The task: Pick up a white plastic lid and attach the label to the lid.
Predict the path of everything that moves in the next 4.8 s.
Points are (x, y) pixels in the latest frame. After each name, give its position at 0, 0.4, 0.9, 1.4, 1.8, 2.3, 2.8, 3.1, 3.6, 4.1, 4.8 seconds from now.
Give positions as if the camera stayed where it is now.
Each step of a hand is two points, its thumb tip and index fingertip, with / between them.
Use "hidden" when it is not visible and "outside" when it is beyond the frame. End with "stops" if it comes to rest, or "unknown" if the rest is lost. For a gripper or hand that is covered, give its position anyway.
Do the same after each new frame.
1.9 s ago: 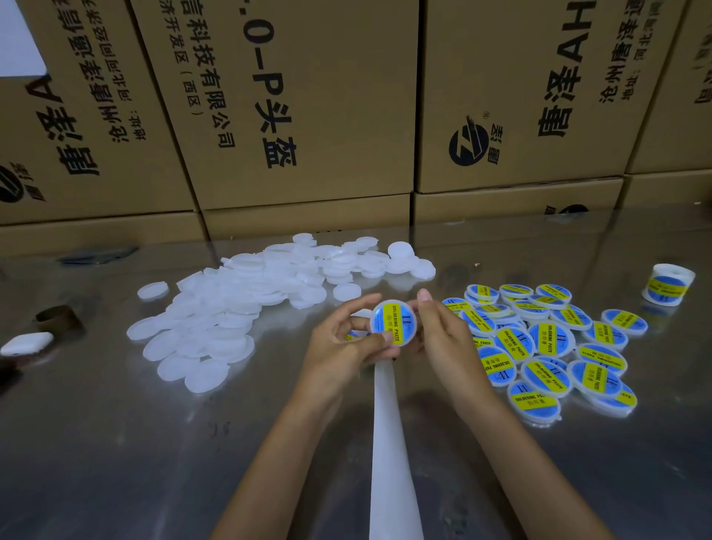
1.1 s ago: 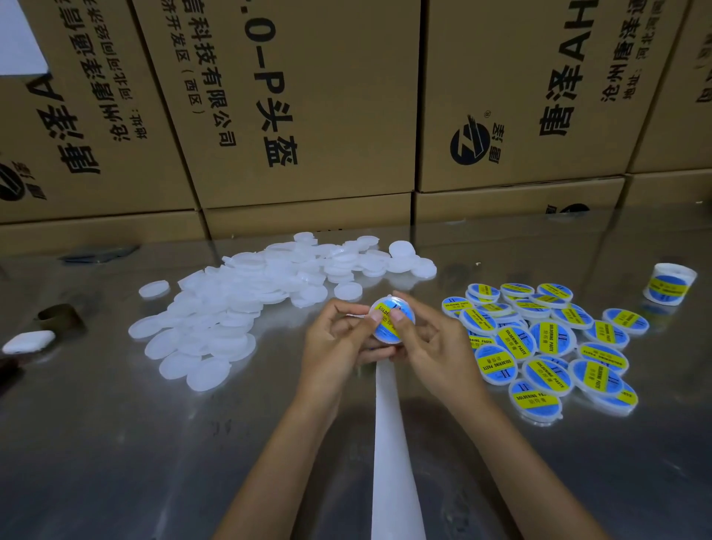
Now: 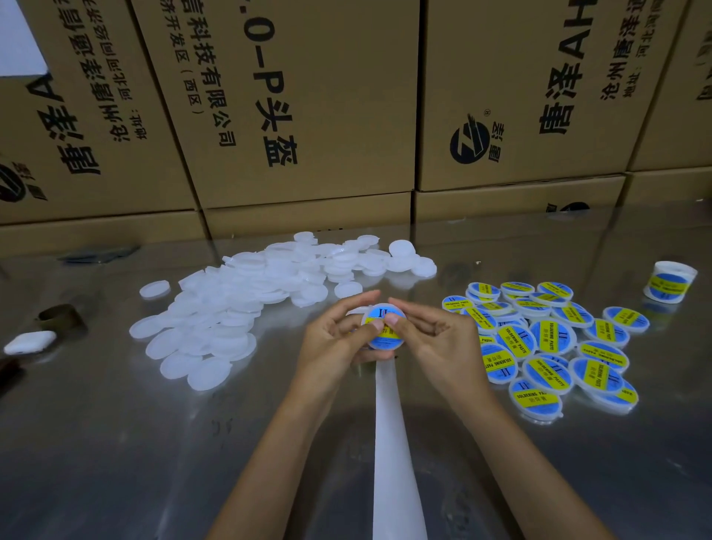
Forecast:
white plastic lid with label: (384, 326) (375, 335) (377, 325) (374, 319) (373, 324) (495, 327) (494, 335) (494, 341) stops
white plastic lid: (348, 289) (348, 289) (348, 289) (348, 289) (348, 289) (348, 289) (348, 289) (348, 289) (356, 287) (331, 295) (364, 312)
left hand: (381, 324)/(383, 297) (375, 316)/(371, 313) (369, 314)/(374, 302) (377, 321)/(369, 293) (352, 303)/(363, 298) (333, 320)/(349, 310) (325, 329)/(337, 320) (335, 331)/(348, 321) (359, 296)/(353, 293) (312, 290)/(316, 287) (368, 307)/(372, 306)
right hand: (391, 317)/(391, 300) (383, 323)/(376, 306) (386, 322)/(382, 296) (378, 328)/(379, 291) (361, 342)/(372, 303) (475, 317)/(508, 317) (471, 314)/(494, 301) (410, 330)/(406, 310) (409, 320)/(400, 298) (393, 335)/(387, 306) (385, 342)/(386, 329)

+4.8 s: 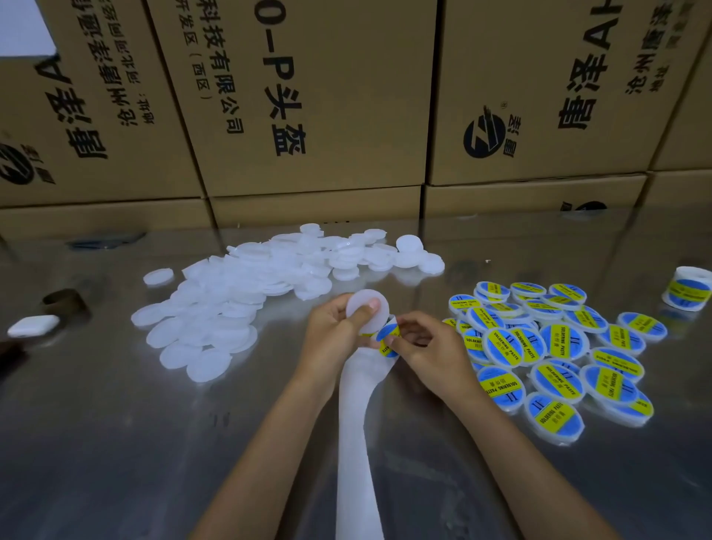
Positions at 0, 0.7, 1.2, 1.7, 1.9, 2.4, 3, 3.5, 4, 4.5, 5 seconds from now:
white plastic lid: (367, 310) (367, 312) (364, 302) (384, 307) (391, 310) (397, 312) (399, 312) (405, 319) (388, 316) (394, 325) (389, 326)
round blue and yellow label: (388, 340) (388, 356) (406, 327) (397, 312) (399, 312) (400, 312) (402, 312) (406, 319) (389, 316) (395, 325) (389, 326)
left hand: (372, 304)/(377, 303) (367, 300)/(375, 306) (353, 301)/(370, 292) (366, 294)/(390, 280) (376, 295)/(401, 280) (391, 310)/(409, 281) (389, 306)/(401, 279) (407, 327)/(405, 290) (379, 296)/(367, 309) (405, 333)/(396, 300) (382, 305)/(380, 307)
right hand: (388, 340)/(389, 327) (392, 356)/(401, 353) (407, 326)/(421, 319) (395, 312)/(413, 307) (398, 313)/(415, 309) (397, 312)/(417, 309) (391, 308)/(428, 319) (426, 295)/(424, 314) (390, 318)/(393, 292) (407, 308)/(397, 297) (388, 316)/(381, 305)

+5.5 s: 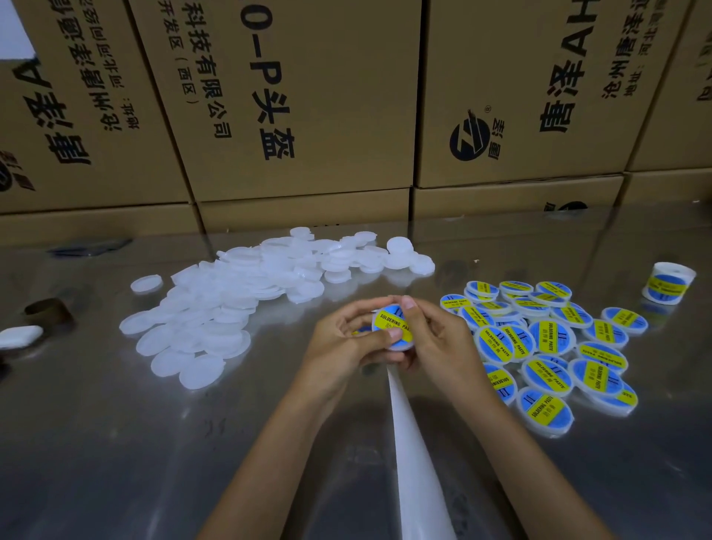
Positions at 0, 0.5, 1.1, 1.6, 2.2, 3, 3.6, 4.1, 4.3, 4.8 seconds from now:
white plastic lid: (395, 327) (381, 325) (392, 317) (379, 316) (388, 319) (444, 321) (479, 322) stops
white plastic lid: (308, 288) (308, 288) (308, 288) (308, 288) (308, 288) (308, 288) (314, 283) (348, 276) (395, 285) (378, 296)
round blue and yellow label: (395, 327) (381, 325) (392, 317) (379, 316) (388, 319) (444, 320) (479, 321) stops
left hand: (399, 332)/(393, 303) (378, 314)/(366, 312) (393, 322)/(383, 297) (380, 313)/(370, 295) (377, 301)/(381, 291) (353, 326)/(357, 311) (315, 291)/(307, 285) (339, 287)/(345, 268) (370, 302)/(390, 280) (372, 295)/(369, 273)
right hand: (404, 300)/(384, 308) (373, 330)/(381, 298) (407, 302)/(393, 292) (373, 330)/(379, 294) (396, 310)/(388, 294) (460, 314)/(450, 299) (430, 314)/(422, 297) (425, 300)/(418, 299) (415, 286)/(402, 296) (413, 297)/(408, 290)

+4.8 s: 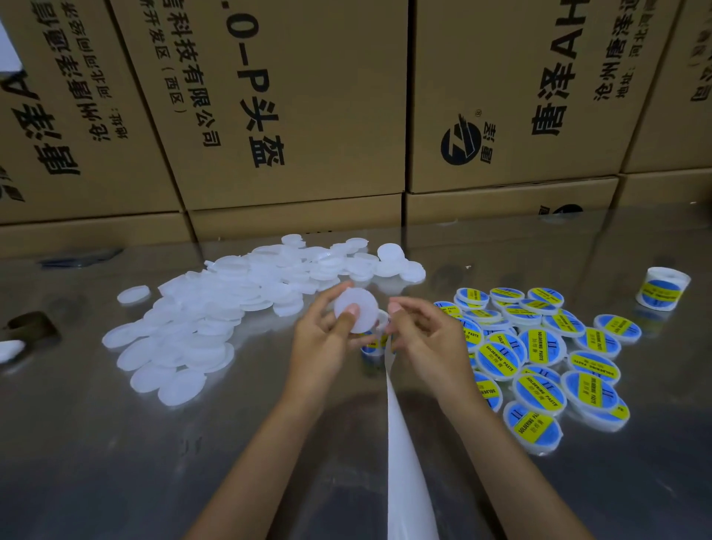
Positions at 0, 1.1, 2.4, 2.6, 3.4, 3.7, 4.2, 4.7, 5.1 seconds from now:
white plastic lid: (356, 310) (325, 339) (318, 343) (316, 343) (358, 326) (367, 329) (369, 330) (367, 325) (372, 324)
label roll with trailing backing strip: (375, 337) (362, 339) (351, 337) (349, 334) hidden hidden hidden hidden hidden
round blue and yellow label: hidden (369, 362) (353, 381) (351, 384) (384, 323) (378, 329) (379, 329) (372, 324) (378, 323)
left hand: (353, 307)/(352, 284) (363, 343)/(334, 326) (351, 351)/(342, 340) (345, 350)/(337, 340) (349, 320)/(365, 297) (356, 321)/(375, 301) (362, 322)/(379, 302) (359, 320)/(372, 297) (360, 317)/(376, 294)
right hand: (396, 308)/(391, 301) (362, 353)/(374, 336) (359, 383)/(365, 381) (357, 395)/(366, 388) (375, 326)/(398, 314) (371, 331)/(394, 317) (370, 331)/(393, 318) (370, 326)/(400, 315) (356, 325)/(387, 324)

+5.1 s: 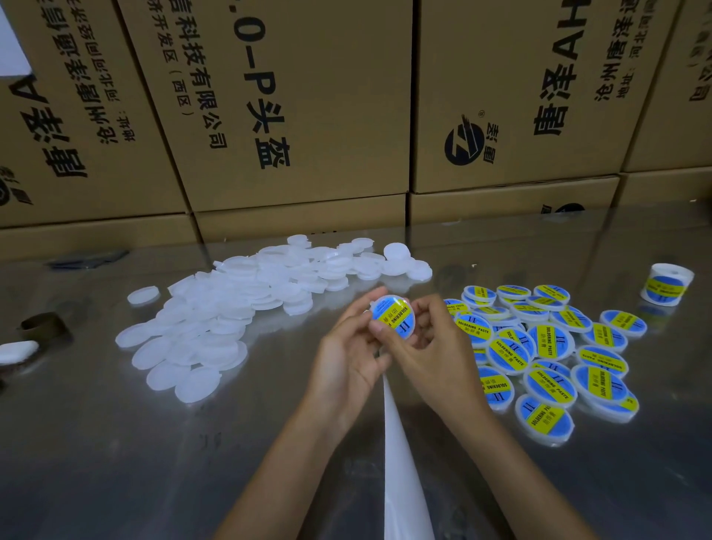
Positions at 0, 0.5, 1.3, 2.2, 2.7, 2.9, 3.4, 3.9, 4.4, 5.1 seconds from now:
white plastic lid: (392, 318) (401, 334) (380, 328) (374, 326) (385, 329) (390, 330) (381, 331) (381, 330) (408, 317) (484, 322)
round blue and yellow label: (393, 318) (401, 334) (380, 328) (374, 326) (385, 329) (390, 330) (381, 331) (381, 330) (408, 317) (484, 321)
left hand: (376, 313)/(389, 290) (402, 345)/(400, 304) (377, 321)/(368, 312) (377, 326)/(354, 317) (375, 312)/(360, 321) (382, 316)/(369, 317) (384, 328)/(375, 309) (372, 313)/(378, 303) (381, 337)/(380, 301) (334, 334)/(348, 320)
right hand: (372, 321)/(402, 320) (412, 308)/(414, 331) (378, 335)/(380, 299) (394, 320)/(379, 294) (375, 330)/(375, 301) (388, 316)/(380, 306) (390, 315)/(374, 308) (390, 321)/(381, 310) (428, 308)/(412, 312) (512, 318)/(501, 315)

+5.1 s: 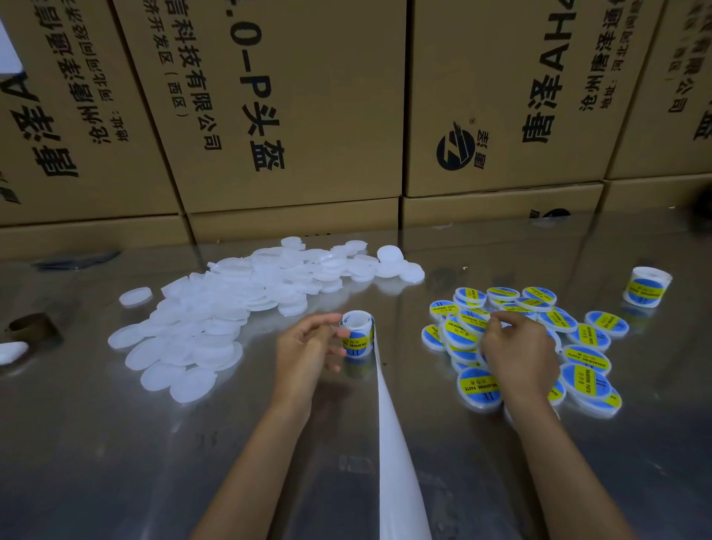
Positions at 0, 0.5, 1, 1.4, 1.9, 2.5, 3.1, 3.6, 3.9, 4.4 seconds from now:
white plastic lid: hidden hidden (269, 292) (290, 294) (348, 343) (342, 336) (342, 339) (342, 338) (340, 336) (362, 320)
round blue and yellow label: hidden hidden hidden hidden hidden (373, 344) (375, 347) (373, 349) (381, 367) (384, 321)
left hand: (330, 334)/(343, 320) (285, 335)/(289, 316) (269, 309)/(273, 293) (284, 299)/(287, 299) (337, 336)/(350, 336) (334, 339)/(346, 336) (334, 340)/(346, 334) (337, 340)/(347, 335) (336, 339)/(343, 336) (364, 323)/(359, 294)
right hand: (501, 318)/(491, 316) (392, 341)/(381, 339) (396, 336)/(385, 331) (394, 337)/(388, 327) (387, 337)/(375, 310) (368, 345)/(380, 330) (369, 345)/(389, 343) (372, 350)/(391, 358) (374, 372)/(396, 369) (386, 318)/(404, 314)

